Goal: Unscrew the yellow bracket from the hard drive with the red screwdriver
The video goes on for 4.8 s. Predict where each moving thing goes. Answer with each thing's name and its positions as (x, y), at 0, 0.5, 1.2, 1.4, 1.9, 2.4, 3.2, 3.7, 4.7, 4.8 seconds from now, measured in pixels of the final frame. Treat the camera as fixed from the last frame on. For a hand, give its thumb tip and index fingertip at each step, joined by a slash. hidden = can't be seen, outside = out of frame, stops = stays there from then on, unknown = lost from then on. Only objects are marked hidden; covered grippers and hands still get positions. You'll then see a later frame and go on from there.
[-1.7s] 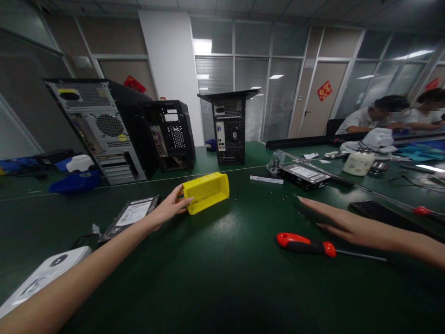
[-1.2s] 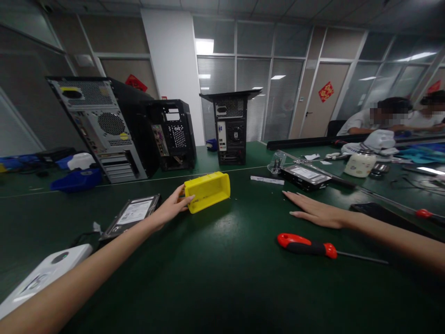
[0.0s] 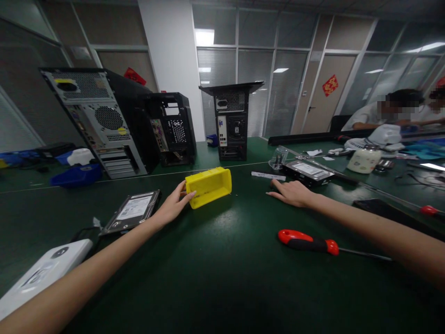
left hand: (195, 191)/(194, 180) (196, 193)/(193, 179) (193, 192)/(188, 177) (194, 192)/(191, 178) (195, 195)/(195, 182) (198, 203)/(195, 186) (196, 200)/(190, 184) (217, 227)/(224, 213) (222, 235)/(222, 213) (222, 235)/(221, 213)
right hand: (269, 193)/(273, 186) (268, 190)/(268, 184) (263, 192)/(265, 186) (263, 191)/(265, 186) (266, 191)/(260, 188) (264, 191)/(262, 190) (269, 205)/(270, 198) (241, 200)/(245, 197) (227, 173)/(227, 170) (227, 174)/(226, 170)

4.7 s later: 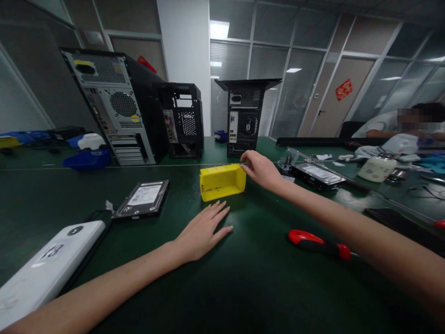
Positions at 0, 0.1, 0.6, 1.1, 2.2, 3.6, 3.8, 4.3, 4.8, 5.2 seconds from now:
yellow plastic bin: (222, 182) (222, 182) (222, 182) (221, 183) (211, 187) stops
right hand: (239, 169)/(239, 166) (239, 170)/(238, 166) (264, 164)/(261, 162) (243, 180)/(242, 174) (284, 186)/(281, 181) (216, 200)/(217, 199) (230, 197)/(225, 196) (282, 192)/(271, 184) (265, 183)/(256, 177) (212, 194)/(211, 193)

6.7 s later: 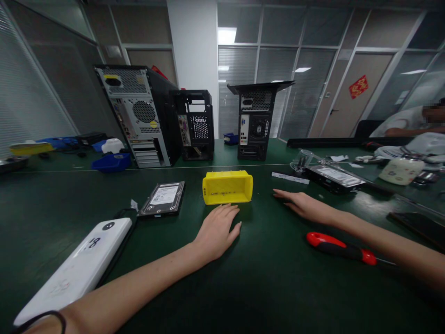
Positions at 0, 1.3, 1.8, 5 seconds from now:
right hand: (287, 206)/(274, 191) (247, 202)/(241, 201) (231, 200)/(232, 195) outside

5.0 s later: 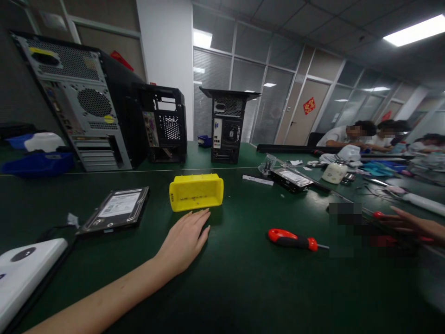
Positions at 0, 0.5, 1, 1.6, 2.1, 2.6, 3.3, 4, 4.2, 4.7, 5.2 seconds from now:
left hand: (209, 228)/(212, 213) (210, 229)/(211, 214) (210, 228)/(212, 213) (210, 228)/(212, 214) (210, 229)/(212, 215) (209, 229)/(212, 215) (209, 230)/(211, 215) (209, 229)/(211, 216) (209, 229)/(211, 216) (210, 230)/(214, 218) (220, 240)/(212, 246)

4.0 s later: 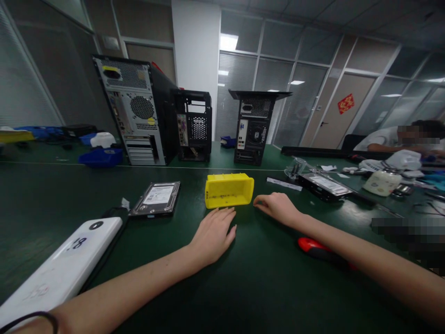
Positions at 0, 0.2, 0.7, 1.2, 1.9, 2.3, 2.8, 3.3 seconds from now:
left hand: (237, 227)/(238, 214) (237, 226)/(238, 214) (238, 227)/(241, 217) (249, 238)/(240, 243) (248, 240)/(238, 246) stops
right hand: (258, 205)/(255, 204) (248, 201)/(247, 200) (236, 202)/(235, 198) (227, 204)/(227, 200) (227, 209)/(226, 196) (225, 204)/(225, 200) (229, 206)/(230, 199) (229, 207)/(228, 199)

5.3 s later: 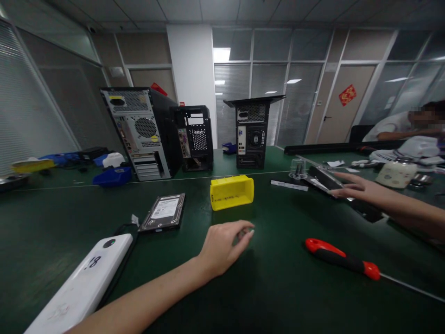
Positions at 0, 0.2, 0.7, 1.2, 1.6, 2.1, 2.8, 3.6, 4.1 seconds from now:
silver hard drive: (341, 188) (302, 231) (249, 257) (243, 280) (248, 281) (254, 303) stops
red and black screwdriver: (351, 263) (351, 263) (351, 263) (351, 263) (351, 263) (351, 263) (338, 252) (315, 243) (295, 227)
left hand: (252, 235)/(251, 228) (236, 206)/(241, 196) (232, 226)/(235, 219) (230, 230)/(235, 225) (240, 234)/(242, 229) (253, 246)/(259, 242) (206, 189)/(204, 191) (209, 195)/(208, 192) (210, 196)/(208, 195)
right hand: (331, 188)/(327, 178) (294, 229)/(291, 195) (246, 291)/(247, 213) outside/(259, 236) outside/(277, 270) outside/(274, 272) (315, 259)/(296, 230) (289, 239)/(274, 228) (258, 220)/(255, 214)

